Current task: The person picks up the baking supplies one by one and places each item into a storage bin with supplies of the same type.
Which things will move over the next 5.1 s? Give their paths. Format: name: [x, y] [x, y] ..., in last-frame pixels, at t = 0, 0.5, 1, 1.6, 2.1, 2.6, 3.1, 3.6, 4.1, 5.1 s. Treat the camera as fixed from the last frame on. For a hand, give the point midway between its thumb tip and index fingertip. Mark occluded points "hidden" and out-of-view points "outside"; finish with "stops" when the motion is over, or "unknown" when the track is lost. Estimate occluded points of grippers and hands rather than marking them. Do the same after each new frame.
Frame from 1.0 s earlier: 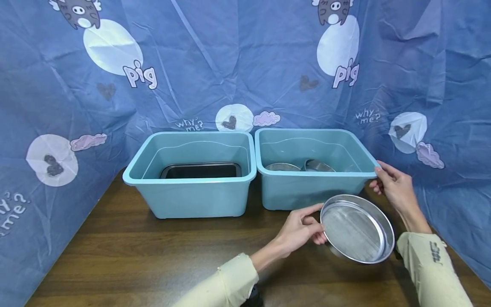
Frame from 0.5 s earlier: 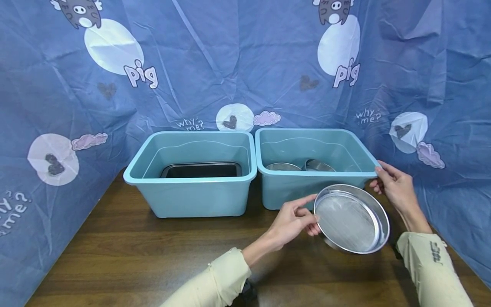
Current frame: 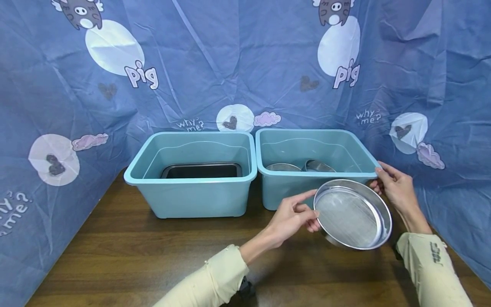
round metal sieve: [353, 215] [356, 206] [356, 195] [351, 180] [342, 170] [335, 161] [334, 159] [329, 155] [328, 151] [330, 146]
left hand: [314, 199] [315, 192] [315, 183] [311, 171] [306, 164] [301, 157] [301, 155] [299, 152] [298, 150] [301, 144]

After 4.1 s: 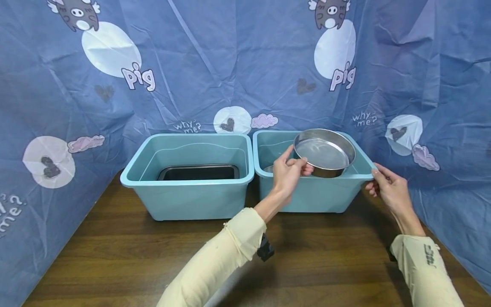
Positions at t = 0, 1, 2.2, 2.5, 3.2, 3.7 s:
round metal sieve: [325, 153] [327, 148] [316, 165] stops
left hand: [295, 151] [298, 145] [291, 155] [292, 161] [277, 183] unknown

